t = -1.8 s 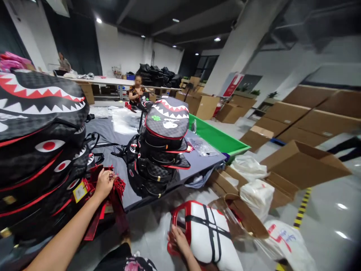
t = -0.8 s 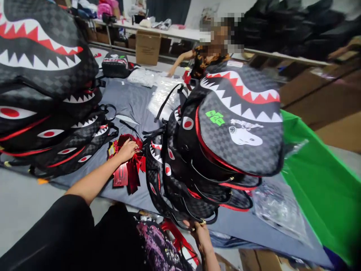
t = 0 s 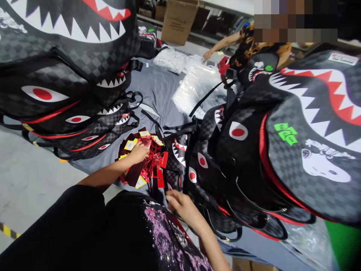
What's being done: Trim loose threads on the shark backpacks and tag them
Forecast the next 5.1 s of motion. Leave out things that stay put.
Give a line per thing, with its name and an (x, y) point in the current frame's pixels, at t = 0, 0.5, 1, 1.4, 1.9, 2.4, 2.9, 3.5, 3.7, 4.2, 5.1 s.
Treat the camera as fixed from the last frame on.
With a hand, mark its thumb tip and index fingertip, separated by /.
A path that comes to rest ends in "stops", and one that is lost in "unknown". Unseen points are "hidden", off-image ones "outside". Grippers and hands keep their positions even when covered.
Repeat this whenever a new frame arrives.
red hang tag with yellow label: hidden hidden hidden (144, 207) (159, 220) (163, 224) (168, 229) (171, 234) (177, 232) (174, 226) hidden
left hand: (148, 155)/(147, 156) (141, 151)/(140, 154) (157, 161)/(157, 161) (169, 207)/(168, 209) (174, 214)/(174, 216) (178, 221)/(178, 223) (171, 227)/(176, 217) (182, 231)/(181, 230) (182, 225)/(183, 227) (177, 221)/(179, 222) (176, 224)/(175, 222)
right hand: (167, 197)/(164, 199) (155, 160)/(153, 159) (174, 210)/(172, 205) (184, 223)/(184, 218) (184, 224)/(182, 217) (184, 227)/(181, 223) (181, 234)/(181, 233) (187, 227)/(186, 229) (186, 227)/(184, 225) (185, 221)/(182, 222) (182, 222)/(180, 223)

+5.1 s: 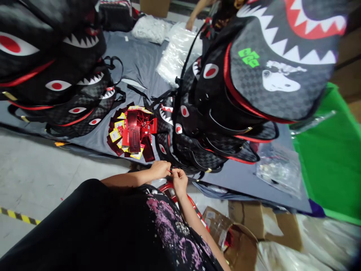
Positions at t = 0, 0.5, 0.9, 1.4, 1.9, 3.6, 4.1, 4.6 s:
left hand: (170, 173)/(169, 172) (170, 173)/(169, 172) (171, 173)/(170, 174) (172, 172)/(170, 172) (172, 173)/(170, 171) (162, 150)/(163, 150) (138, 125)/(137, 126) (130, 119)/(130, 123)

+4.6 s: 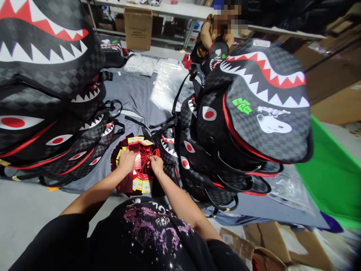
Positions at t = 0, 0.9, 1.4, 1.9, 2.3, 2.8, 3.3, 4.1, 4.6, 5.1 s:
red hang tag with yellow label: hidden (162, 187) (166, 191) (171, 194) (174, 185) (180, 191) (188, 196) (194, 196) (189, 201) (187, 202)
left hand: (134, 157)/(134, 160) (174, 172)/(177, 175) (187, 186)/(186, 189) (186, 182)/(188, 186) (168, 182)/(169, 185) (178, 177)/(182, 179) (186, 183)/(191, 182) (198, 192)/(199, 195) (196, 196)/(196, 199) (196, 196)/(196, 198)
right hand: (149, 156)/(151, 160) (200, 195)/(203, 187) (210, 201)/(206, 199) (209, 205)/(207, 205) (206, 203)/(204, 205) (200, 202)/(198, 204) (198, 201)/(198, 201) (210, 205)/(206, 205) (202, 193)/(200, 194) (200, 193)/(198, 195)

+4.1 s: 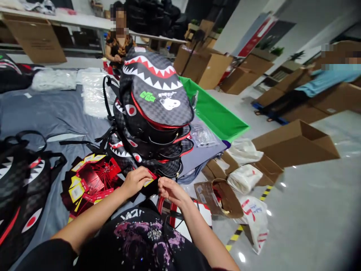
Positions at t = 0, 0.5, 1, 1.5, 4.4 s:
red hang tag with yellow label: (149, 183) (149, 189) (149, 191) hidden hidden
right hand: (161, 182)/(160, 183) (153, 176)/(154, 178) (153, 177)/(154, 179) (153, 180)/(154, 180) unknown

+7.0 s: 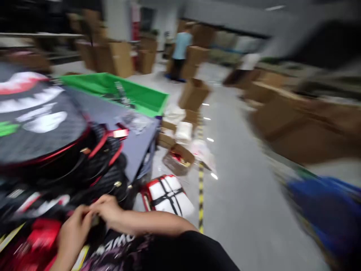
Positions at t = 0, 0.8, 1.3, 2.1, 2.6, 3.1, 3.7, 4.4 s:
red hang tag with yellow label: hidden outside outside (64, 232) (72, 220) (68, 218) (64, 210) (68, 208)
right hand: (86, 209)/(95, 210) (82, 247)/(95, 240) (63, 254)/(74, 249) (80, 187)/(78, 182) (83, 179)/(85, 178) (68, 189)/(69, 190) (61, 198)/(70, 197) (69, 195)/(71, 199)

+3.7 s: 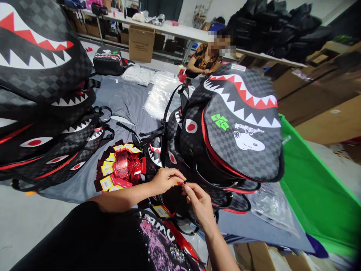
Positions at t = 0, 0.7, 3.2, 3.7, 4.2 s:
left hand: (182, 179)/(184, 180) (178, 184)/(179, 187) unknown

